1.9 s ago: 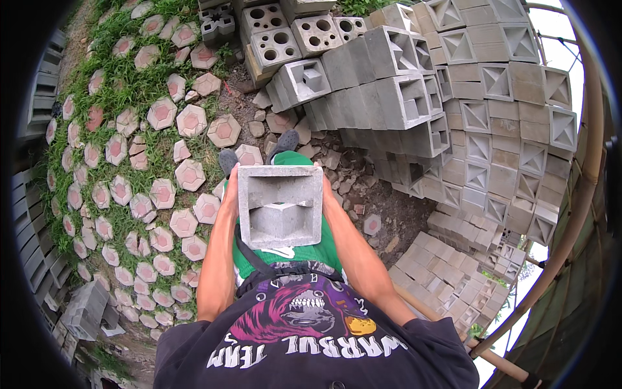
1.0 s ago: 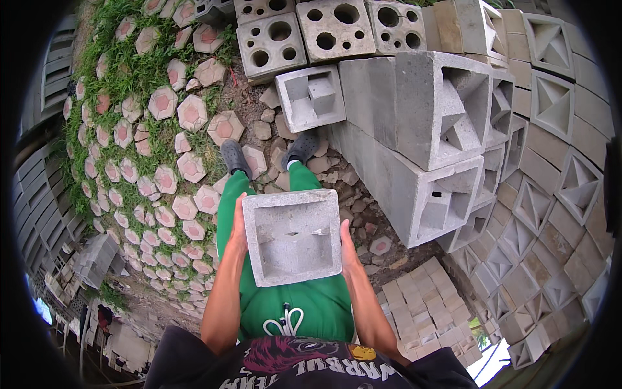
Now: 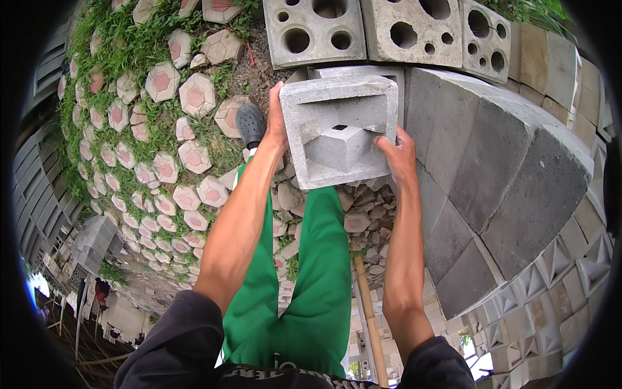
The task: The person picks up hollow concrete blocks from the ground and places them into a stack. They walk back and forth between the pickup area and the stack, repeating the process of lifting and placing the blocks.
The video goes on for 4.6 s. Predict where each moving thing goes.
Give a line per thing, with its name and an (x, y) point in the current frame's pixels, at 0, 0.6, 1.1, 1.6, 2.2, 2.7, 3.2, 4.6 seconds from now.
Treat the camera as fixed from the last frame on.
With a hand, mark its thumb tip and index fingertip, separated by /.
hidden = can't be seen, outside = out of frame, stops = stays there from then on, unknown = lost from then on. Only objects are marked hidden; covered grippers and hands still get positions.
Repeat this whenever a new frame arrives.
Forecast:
square gray hollow concrete block: (340, 131) (345, 120) (347, 120) (376, 115) (375, 117) (374, 113) (378, 118) hidden
left hand: (281, 82)/(311, 87) (280, 77)/(310, 81) (279, 75)/(310, 80) (312, 60)/(338, 72) (315, 99)/(336, 101) (314, 107)/(325, 101) (275, 179)/(279, 174) (85, 260)/(93, 260)
right hand: (379, 142)/(380, 119) (382, 127)/(386, 111) (369, 149)/(352, 144) (389, 140)/(373, 138) (391, 138)/(375, 129) (393, 135)/(378, 125) (299, 163)/(308, 159) (68, 236)/(63, 228)

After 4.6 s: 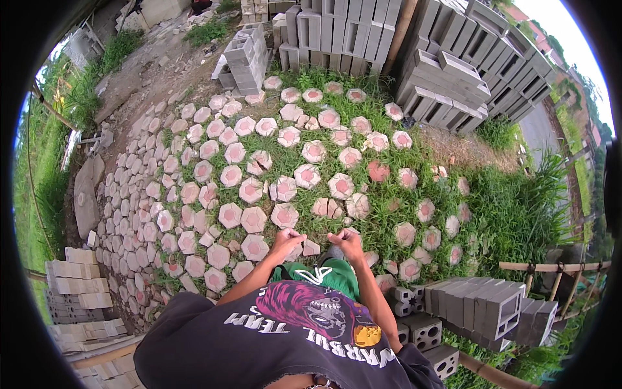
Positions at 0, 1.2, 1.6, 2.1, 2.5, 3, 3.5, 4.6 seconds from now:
left hand: (304, 238)/(298, 239) (275, 142)/(281, 152) (257, 129)/(262, 136) (250, 129)/(249, 132) (249, 101)/(248, 107) (241, 95)/(243, 101) (201, 90)/(202, 95) (183, 81)/(184, 83)
right hand: (330, 236)/(339, 242) (299, 145)/(299, 149) (283, 124)/(283, 128) (272, 115)/(273, 119) (268, 84)/(270, 88) (258, 79)/(261, 83) (226, 73)/(229, 77) (194, 68)/(197, 70)

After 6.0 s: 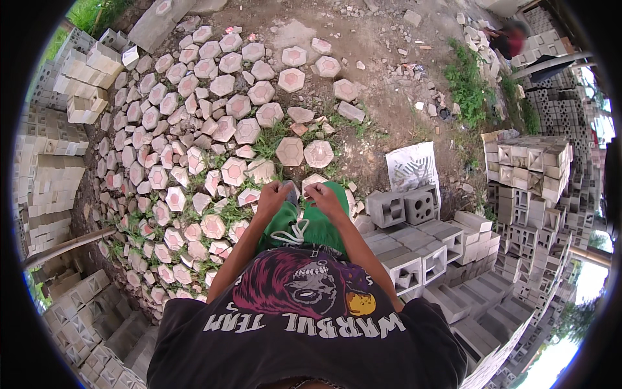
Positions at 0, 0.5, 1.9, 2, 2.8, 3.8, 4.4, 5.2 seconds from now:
left hand: (290, 185)/(279, 195) (288, 145)/(277, 156) (321, 48)/(311, 54) (312, 40)/(303, 46) (271, 5)/(265, 11) outside outside outside
right hand: (308, 187)/(306, 190) (305, 151)/(304, 155) (336, 48)/(334, 55) (329, 40)/(327, 47) (284, 7)/(285, 13) outside outside outside

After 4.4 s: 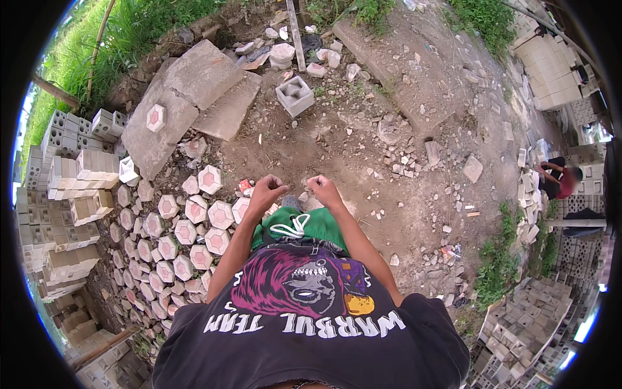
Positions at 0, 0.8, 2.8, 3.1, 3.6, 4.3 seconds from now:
square gray hollow concrete block: (294, 93) (294, 93) (294, 93) (293, 104) stops
left hand: (287, 190)/(281, 189) (279, 107)/(275, 109) (277, 96)/(273, 105) (280, 95)/(274, 104) (277, 103)/(275, 114) (281, 101)/(278, 116)
right hand: (308, 181)/(309, 184) (304, 91)/(304, 97) (314, 88)/(319, 94) (317, 105)/(315, 114) (315, 102)/(309, 109) (318, 102)/(310, 109)

